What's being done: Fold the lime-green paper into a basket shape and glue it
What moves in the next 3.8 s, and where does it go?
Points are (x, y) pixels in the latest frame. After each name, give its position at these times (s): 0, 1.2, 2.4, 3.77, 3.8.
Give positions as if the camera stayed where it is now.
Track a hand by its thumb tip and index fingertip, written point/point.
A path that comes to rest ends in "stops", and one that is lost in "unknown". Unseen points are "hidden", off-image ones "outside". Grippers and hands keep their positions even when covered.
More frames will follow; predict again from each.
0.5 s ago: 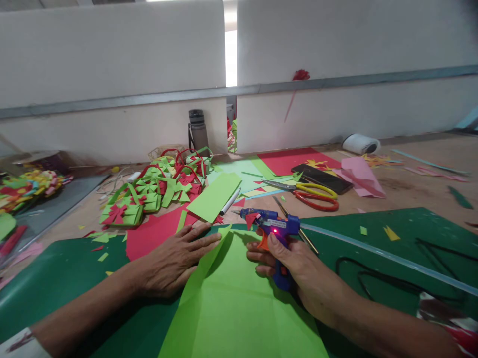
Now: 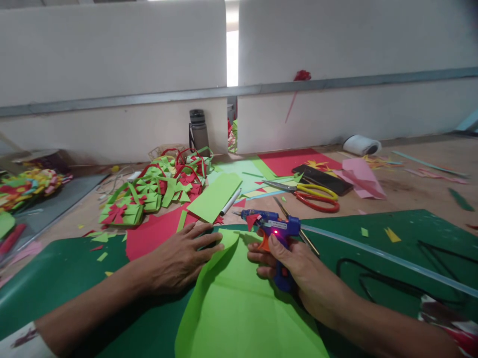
lime-green paper sheet: (243, 303) (250, 305) (258, 309) stops
left hand: (210, 270)/(230, 251) (219, 257)/(241, 248) (219, 259)/(239, 254) stops
right hand: (262, 234)/(253, 239) (262, 237)/(251, 239) (279, 262)/(273, 255) (281, 259)/(287, 261) (280, 257)/(285, 259)

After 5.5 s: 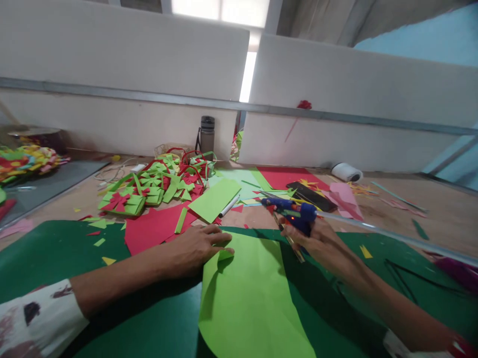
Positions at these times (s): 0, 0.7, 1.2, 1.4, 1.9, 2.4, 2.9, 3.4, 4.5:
left hand: (222, 262)/(234, 255) (216, 258)/(232, 253) (215, 257)/(233, 253) (214, 261)/(231, 252) (203, 254)/(228, 246) (207, 257)/(235, 252) (218, 255)/(254, 261) (217, 259)/(255, 261) (220, 259)/(252, 256)
right hand: (281, 223)/(286, 229) (290, 214)/(291, 212) (297, 246)/(295, 251) (285, 253)/(277, 241) (293, 252)/(288, 248) (286, 269)/(277, 256) (280, 274)/(277, 249) (286, 300)/(279, 247) (286, 246)/(277, 215)

